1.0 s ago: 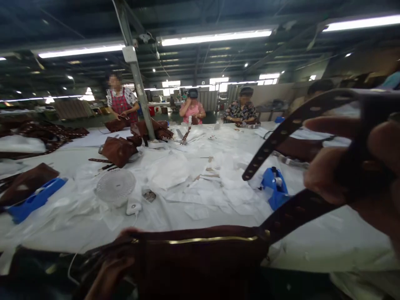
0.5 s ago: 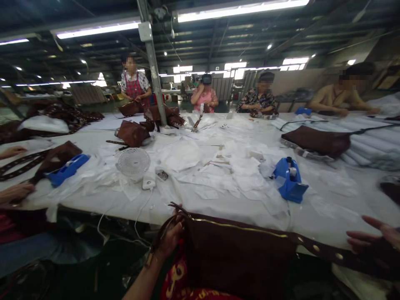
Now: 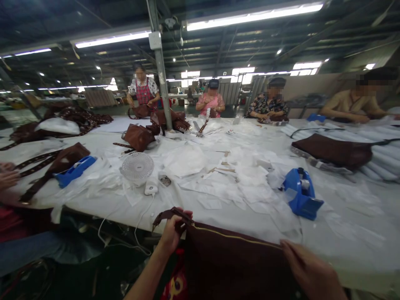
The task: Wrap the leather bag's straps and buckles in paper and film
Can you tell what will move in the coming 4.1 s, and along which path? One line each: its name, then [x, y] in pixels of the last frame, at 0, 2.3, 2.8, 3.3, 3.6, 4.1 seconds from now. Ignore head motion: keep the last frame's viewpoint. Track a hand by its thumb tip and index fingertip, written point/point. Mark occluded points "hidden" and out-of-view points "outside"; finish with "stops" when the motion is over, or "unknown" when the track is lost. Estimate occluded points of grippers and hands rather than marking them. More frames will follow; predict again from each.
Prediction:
brown leather bag: [234, 268] hidden hidden [195, 214] [203, 226] [207, 236]
small white wrapping paper: hidden hidden [192, 162] [189, 187] [193, 203] [184, 208]

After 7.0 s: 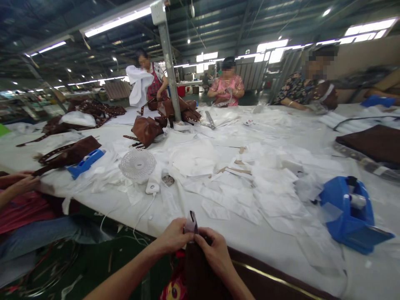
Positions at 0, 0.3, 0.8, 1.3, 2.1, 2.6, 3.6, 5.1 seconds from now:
brown leather bag: [234, 279] [238, 279] [239, 281] [242, 279] [245, 287] [250, 289] [244, 290] [241, 289]
small white wrapping paper: [190, 226] [193, 220] [194, 224] [195, 223] [196, 222] [192, 224] [208, 227] [207, 227]
left hand: [193, 236]/[196, 238] [197, 227]/[193, 233] [193, 232]/[190, 240] [200, 228]/[194, 239] [199, 224]/[193, 226] [198, 218]/[194, 222] [203, 237]/[204, 217] [197, 236]/[197, 234]
right hand: [197, 233]/[195, 229] [197, 232]/[195, 231] [198, 232]/[194, 233] [197, 236]/[193, 237] [198, 232]/[194, 235] [199, 233]/[196, 239] [199, 231]/[200, 229] [199, 226]/[198, 233]

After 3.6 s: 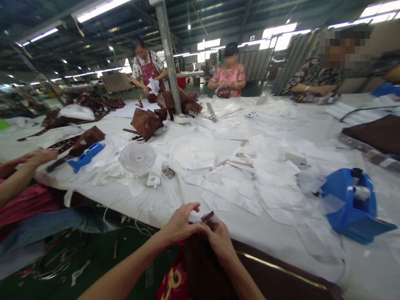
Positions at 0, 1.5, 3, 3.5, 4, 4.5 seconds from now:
brown leather bag: [244, 277] [240, 276] hidden hidden [244, 272] [255, 279]
piece of clear tape: hidden hidden hidden [386, 226] [350, 255] [203, 227]
left hand: [203, 227]/[204, 209] [198, 227]/[198, 225] unknown
right hand: [199, 222]/[200, 220] [199, 217]/[198, 224] outside [395, 221]/[392, 226] [353, 246]/[345, 250] [203, 226]/[204, 237]

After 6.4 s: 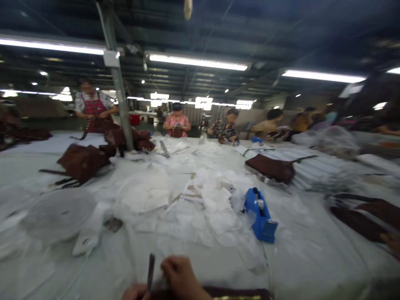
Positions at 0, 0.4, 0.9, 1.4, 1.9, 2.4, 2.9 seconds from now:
brown leather bag: [216, 294] outside outside outside outside outside [211, 295]
small white wrapping paper: [151, 272] [151, 267] [162, 267] [162, 264] [162, 264] [163, 270] [155, 277]
left hand: [162, 261]/[161, 266] [145, 287]/[148, 288] [144, 287]/[145, 280] [144, 296]/[154, 277] outside outside [148, 262]/[153, 255]

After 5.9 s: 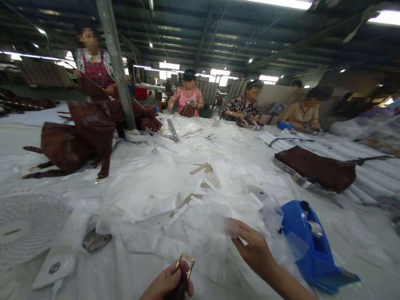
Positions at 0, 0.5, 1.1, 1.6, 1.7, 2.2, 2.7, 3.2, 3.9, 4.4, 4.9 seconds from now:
brown leather bag: [179, 287] outside outside outside outside outside outside hidden outside outside outside
small white wrapping paper: [220, 225] outside outside outside outside outside outside outside outside outside outside
left hand: [181, 268]/[188, 272] [187, 276]/[192, 294] outside outside outside outside outside outside outside outside outside
right hand: [233, 233]/[225, 229] outside outside outside outside outside outside outside outside outside outside

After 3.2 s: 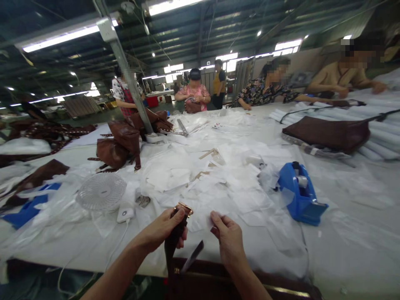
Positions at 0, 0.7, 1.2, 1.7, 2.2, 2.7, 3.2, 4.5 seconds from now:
small white wrapping paper: [205, 221] [209, 216] [207, 220] [206, 219] [205, 227] [201, 231] [211, 227] [207, 228]
left hand: [185, 207]/[190, 215] [199, 222]/[197, 232] [202, 228]/[200, 241] [203, 228]/[202, 233] [187, 222]/[184, 217] [196, 224]/[191, 218] [193, 220]/[193, 221] [202, 232]/[202, 234]
right hand: [211, 212]/[210, 215] [213, 207]/[212, 210] [209, 210]/[208, 212] [210, 212]/[208, 211] [211, 216]/[211, 220] [206, 220]/[204, 222] [216, 216]/[216, 219] [209, 212]/[205, 222]

